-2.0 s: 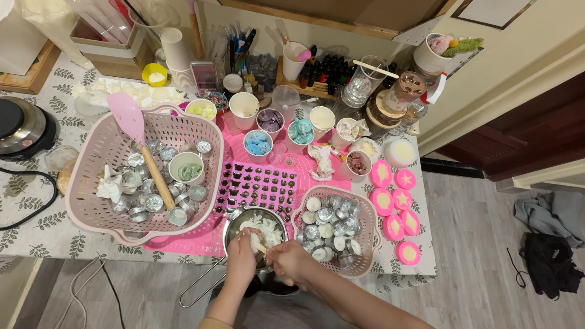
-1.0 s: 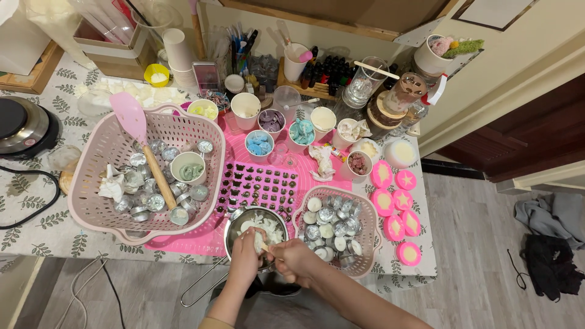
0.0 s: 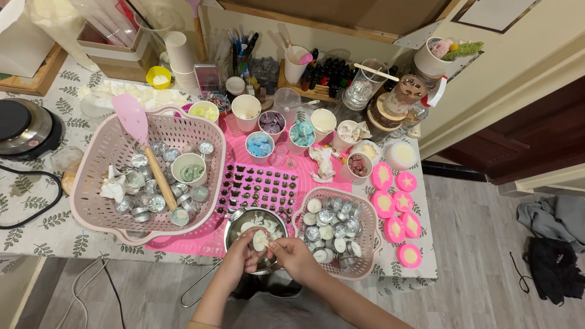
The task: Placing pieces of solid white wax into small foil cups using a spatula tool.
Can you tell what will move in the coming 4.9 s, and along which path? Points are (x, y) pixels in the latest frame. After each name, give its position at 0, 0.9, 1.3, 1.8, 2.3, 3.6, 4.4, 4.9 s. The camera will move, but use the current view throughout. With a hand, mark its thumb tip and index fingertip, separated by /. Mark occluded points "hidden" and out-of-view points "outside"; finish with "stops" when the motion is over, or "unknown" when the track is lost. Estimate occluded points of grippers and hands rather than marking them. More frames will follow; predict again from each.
flat wooden stick spatula: (269, 244) (276, 246) (278, 235) (270, 233) (271, 239) (275, 243) (272, 236) (267, 241)
left hand: (249, 233)/(264, 232) (253, 233)/(252, 226) (249, 233)/(258, 220) (247, 227)/(259, 222) (255, 231)/(260, 221) (256, 251)/(257, 226) (255, 255)/(261, 229) (252, 254)/(259, 228)
right hand: (271, 245)/(270, 259) (276, 248)/(278, 252) (286, 243)/(285, 238) (280, 242)/(275, 232) (282, 253)/(269, 238) (281, 250)/(283, 249) (284, 239)/(280, 232) (280, 247)/(274, 241)

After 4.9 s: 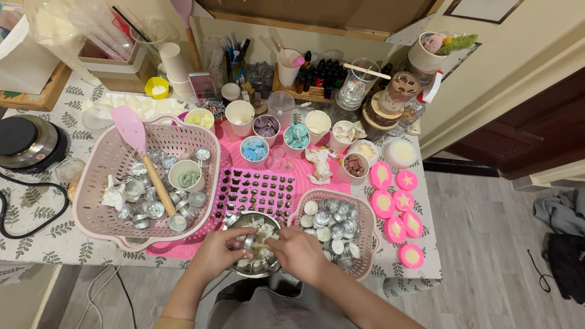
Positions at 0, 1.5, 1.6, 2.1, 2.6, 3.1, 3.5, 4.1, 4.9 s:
flat wooden stick spatula: (261, 245) (258, 252) (261, 252) (269, 243) (264, 245) (260, 248) (268, 243) (273, 246) (282, 256)
left hand: (248, 258)/(255, 232) (246, 255)/(253, 230) (246, 257)/(254, 231) (244, 254)/(245, 229) (249, 256)/(248, 230) (251, 257)/(249, 228) (248, 255)/(245, 229) (245, 255)/(240, 230) (259, 248)/(246, 228)
right hand: (274, 250)/(269, 244) (272, 253)/(265, 261) (272, 253)/(265, 262) (282, 251)/(279, 240) (272, 248)/(272, 249) (274, 249)/(270, 249) (284, 245)/(281, 242) (292, 258)/(282, 239) (295, 269)/(291, 257)

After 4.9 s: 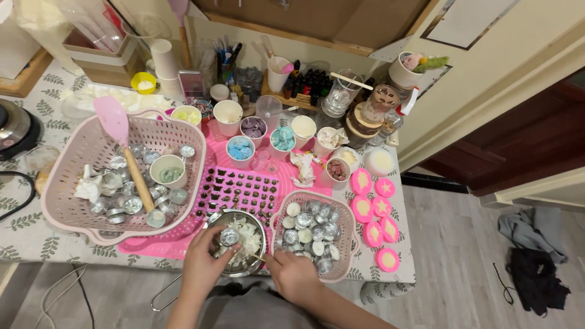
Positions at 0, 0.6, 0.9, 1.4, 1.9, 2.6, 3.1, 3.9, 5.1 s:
flat wooden stick spatula: (260, 258) (261, 268) (318, 239) (325, 238) (323, 239) (259, 226) (239, 237) (240, 253) (236, 254)
small foil tealight cup: (229, 237) (230, 239) (274, 241) (299, 238) stops
small foil tealight cup: hidden hidden hidden hidden hidden (256, 248) (218, 246) (224, 250) (224, 248)
left hand: (237, 248)/(224, 227) (246, 249)/(230, 231) (285, 252)/(274, 231) (298, 258)/(298, 243) (305, 260)/(300, 252) (263, 267)/(254, 240) (232, 251)/(220, 233) (231, 254)/(228, 237) (235, 250)/(223, 236)
right hand: (271, 271)/(268, 259) (279, 282)/(281, 277) (322, 253)/(317, 257) (335, 254)/(327, 254) (335, 254)/(327, 256) (273, 238)/(270, 249) (253, 238)/(260, 253) (252, 256)/(249, 268) (244, 256)/(241, 269)

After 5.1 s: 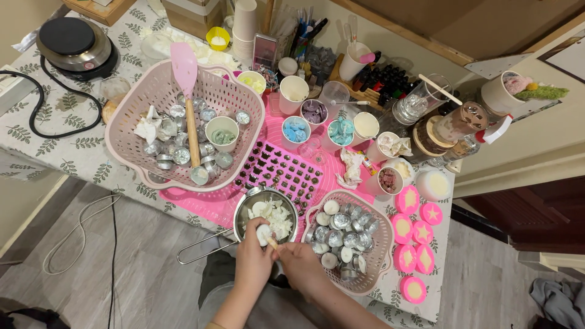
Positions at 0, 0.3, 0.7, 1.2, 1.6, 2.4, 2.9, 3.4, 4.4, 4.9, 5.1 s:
flat wooden stick spatula: (273, 244) (277, 239) (278, 240) (281, 240) (281, 237) (283, 237) (284, 236) (284, 235) (277, 235) (279, 228) (279, 228)
small foil tealight cup: (264, 235) (267, 231) (266, 233) (269, 234) (272, 230) (271, 234) (270, 234) (256, 218) (261, 226) (263, 229) (265, 230)
left hand: (274, 241)/(265, 223) (259, 226)/(270, 224) (259, 226)/(266, 234) (261, 227)/(269, 240) (264, 217)/(275, 226) (267, 220)/(273, 238) (268, 221)/(276, 226) (259, 213)/(262, 214) (259, 216)/(266, 219) stops
right hand: (281, 248)/(275, 260) (283, 244)/(279, 255) (284, 244)/(282, 256) (284, 244)/(284, 252) (287, 241)/(286, 254) (285, 242)/(286, 243) (287, 239)/(287, 235) (291, 238)/(290, 231) (282, 242)/(286, 237) (286, 232)/(289, 234) (283, 233)/(291, 235)

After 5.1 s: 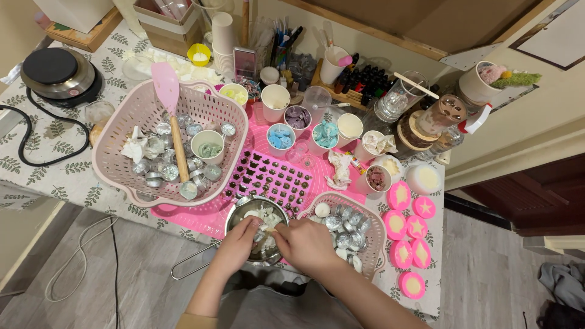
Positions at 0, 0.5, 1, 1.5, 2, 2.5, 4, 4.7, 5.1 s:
flat wooden stick spatula: (271, 231) (268, 230) (271, 232) (282, 227) (277, 230) (277, 232) (281, 226) (274, 238) (276, 235)
small foil tealight cup: (259, 235) (259, 234) (262, 229) (253, 224) (248, 223) (261, 224) (258, 227) (265, 235) (263, 233)
left hand: (255, 221)/(263, 226) (258, 220)/(263, 225) (260, 223)/(264, 223) (249, 212)/(258, 219) (239, 214)/(253, 217) (259, 223)/(268, 215) (264, 239)/(258, 212) (262, 248)/(267, 219) (262, 245)/(264, 218)
right hand: (274, 235)/(283, 237) (275, 238)/(283, 238) (274, 233)/(285, 237) (286, 235)/(290, 232) (290, 237)/(286, 229) (286, 237)/(283, 241) (294, 234)/(292, 226) (286, 252)/(281, 241) (288, 246)/(286, 238)

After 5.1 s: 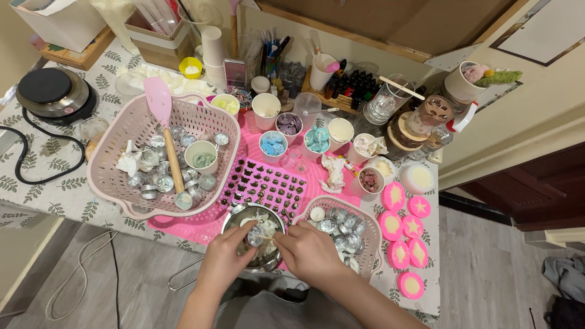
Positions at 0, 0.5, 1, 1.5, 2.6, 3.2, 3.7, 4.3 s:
flat wooden stick spatula: (267, 238) (268, 238) (273, 238) (275, 245) (281, 246) (347, 246) (372, 270) (370, 269)
small foil tealight cup: (255, 237) (257, 234) (255, 233) (233, 229) (232, 234) (313, 244) (328, 247) (328, 247)
left hand: (254, 249)/(255, 222) (256, 247)/(256, 219) (253, 246)/(254, 219) (237, 239)/(227, 216) (237, 245)/(227, 222) (315, 259)/(311, 233) (322, 271)/(322, 243) (328, 279)/(322, 264)
right hand: (278, 248)/(277, 240) (276, 250)/(274, 241) (283, 245)/(286, 240) (279, 247)/(285, 250) (290, 252)/(287, 246) (360, 255)/(357, 261) (387, 281)/(383, 288) (385, 279)/(382, 283)

